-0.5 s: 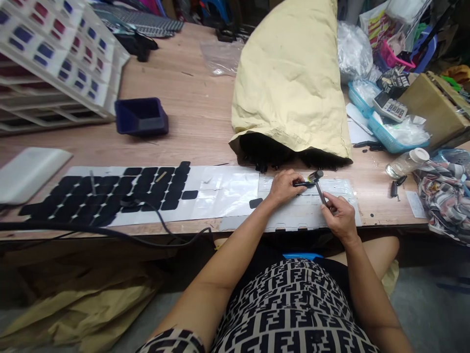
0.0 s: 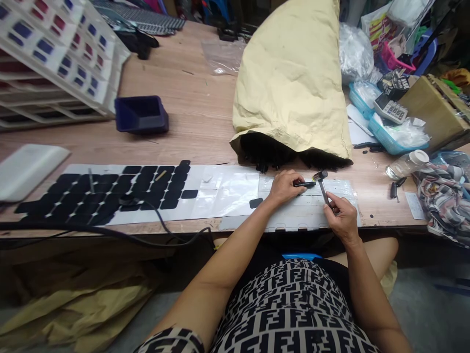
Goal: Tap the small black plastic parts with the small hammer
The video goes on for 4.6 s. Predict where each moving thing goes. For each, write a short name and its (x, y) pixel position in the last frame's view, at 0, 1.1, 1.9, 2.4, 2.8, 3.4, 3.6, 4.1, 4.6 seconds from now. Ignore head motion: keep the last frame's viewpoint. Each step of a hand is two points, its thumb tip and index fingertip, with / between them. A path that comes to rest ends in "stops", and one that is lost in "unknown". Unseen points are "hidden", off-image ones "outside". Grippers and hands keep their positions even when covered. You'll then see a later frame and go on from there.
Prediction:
small hammer: (325, 198) (337, 198) (335, 198) (335, 198) (329, 199) (327, 203) (327, 204) (344, 199) (342, 201)
small black plastic part: hidden hidden hidden (313, 190) (311, 189) (308, 189) (308, 189) (337, 248) hidden
small black plastic part: hidden hidden (296, 172) (316, 178) stops
left hand: (305, 188)/(304, 184) (317, 252)/(315, 236) (283, 167)/(276, 165) (310, 193)/(313, 189) (308, 193)/(307, 188) (308, 192)/(306, 190) (308, 192)/(306, 190) (330, 249)/(327, 247) (312, 244)/(311, 237)
right hand: (326, 204)/(324, 192) (336, 200)/(334, 190) (333, 201)/(333, 190) (333, 201)/(332, 190) (329, 205)/(327, 193) (328, 212)/(325, 198) (328, 212)/(326, 199) (341, 203)/(341, 193) (340, 204)/(340, 193)

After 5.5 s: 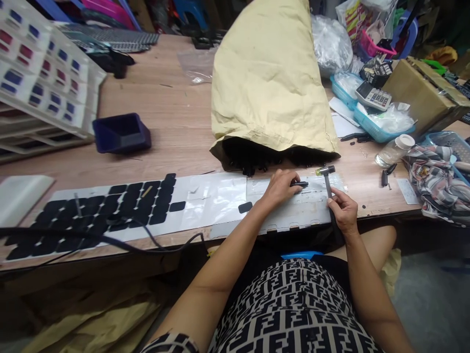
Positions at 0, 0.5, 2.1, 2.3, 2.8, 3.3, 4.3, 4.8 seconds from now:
small hammer: (330, 194) (316, 197) (332, 193) (331, 194) (329, 194) (329, 194) (311, 197) (327, 190)
right hand: (328, 199)/(327, 187) (318, 205)/(315, 191) (330, 197)/(329, 186) (329, 197)/(329, 187) (328, 198)/(327, 188) (328, 199)/(327, 187) (313, 203)/(308, 191) (325, 195)/(324, 183)

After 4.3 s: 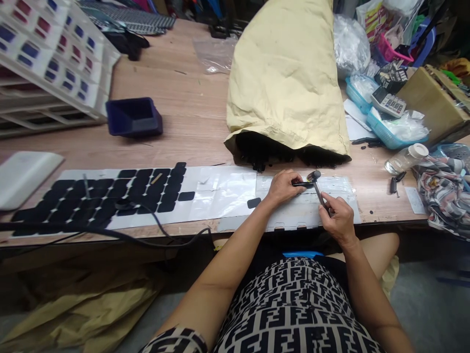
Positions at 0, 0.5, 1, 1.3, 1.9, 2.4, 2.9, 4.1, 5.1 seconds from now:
small hammer: (321, 199) (336, 194) (343, 196) (341, 195) (339, 195) (339, 195) (338, 195) (331, 195) (339, 196)
small black plastic part: (302, 183) (304, 184) (338, 253) hidden hidden hidden hidden hidden hidden
left hand: (304, 187)/(302, 184) (304, 187)/(301, 184) (332, 252)/(327, 252) (322, 237)/(318, 241) (311, 213)/(304, 221) (267, 165)/(260, 166) (304, 187)/(304, 184) (305, 188)/(304, 185) unknown
right hand: (323, 205)/(319, 193) (334, 198)/(334, 187) (340, 196)/(339, 186) (338, 197)/(338, 186) (338, 198)/(337, 187) (337, 198)/(336, 187) (337, 198)/(336, 187) (331, 202)/(330, 189) (338, 199)/(337, 189)

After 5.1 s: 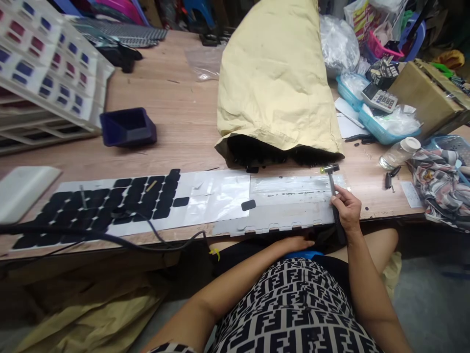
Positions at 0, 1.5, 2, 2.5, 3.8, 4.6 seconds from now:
small hammer: (333, 193) (331, 194) (323, 197) (317, 199) (336, 193) (334, 194)
small black plastic part: hidden (294, 173) (302, 185) (299, 184) hidden hidden
right hand: (332, 196)/(331, 186) (330, 198)/(329, 187) (324, 202)/(322, 189) (319, 206)/(314, 192) (333, 196)/(333, 186) (333, 197)/(332, 187)

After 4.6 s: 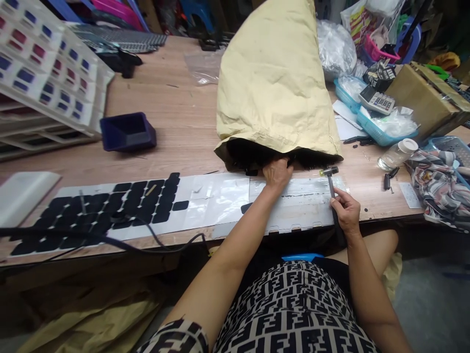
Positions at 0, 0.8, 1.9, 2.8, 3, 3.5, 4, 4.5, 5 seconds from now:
small hammer: (333, 195) (327, 195) (332, 195) (331, 195) (331, 195) (331, 196) (328, 195) (314, 200) (316, 201)
left hand: (291, 165)/(288, 159) (298, 191)/(297, 187) (302, 194)/(300, 190) (318, 251)/(316, 244) (329, 239)/(322, 240) (301, 166)/(295, 170) (299, 190)/(298, 187) stops
right hand: (331, 199)/(330, 189) (327, 201)/(326, 189) (329, 196)/(330, 186) (330, 199)/(329, 189) (330, 199)/(329, 188) (329, 199)/(328, 189) (328, 200)/(327, 189) (315, 208)/(310, 195) (319, 206)/(315, 194)

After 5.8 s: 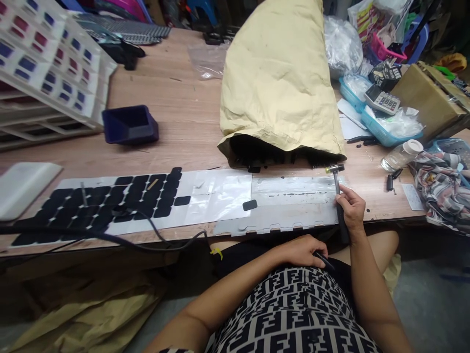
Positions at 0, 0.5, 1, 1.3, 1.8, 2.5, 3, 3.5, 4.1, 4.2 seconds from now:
small hammer: (339, 193) (337, 194) (336, 193) (335, 194) (331, 195) (315, 201) (325, 196) (339, 192) (335, 194) (334, 194)
small black plastic part: hidden hidden hidden (297, 163) (304, 186) (299, 183) (302, 185) (327, 259) hidden hidden
left hand: (324, 266)/(327, 261) (321, 257)/(320, 251) (301, 150)/(296, 149) (300, 168)/(298, 167) (303, 189)/(303, 184) (303, 189)/(302, 184) (303, 189)/(302, 184) (322, 258)/(324, 254) (320, 258)/(320, 256) (325, 238)/(323, 241)
right hand: (336, 195)/(336, 185) (334, 196)/(334, 186) (335, 196)/(334, 186) (334, 196)/(333, 186) (330, 200)/(329, 188) (317, 207)/(313, 194) (326, 202)/(324, 189) (336, 194)/(336, 185) (333, 197)/(332, 187) (333, 197)/(332, 187)

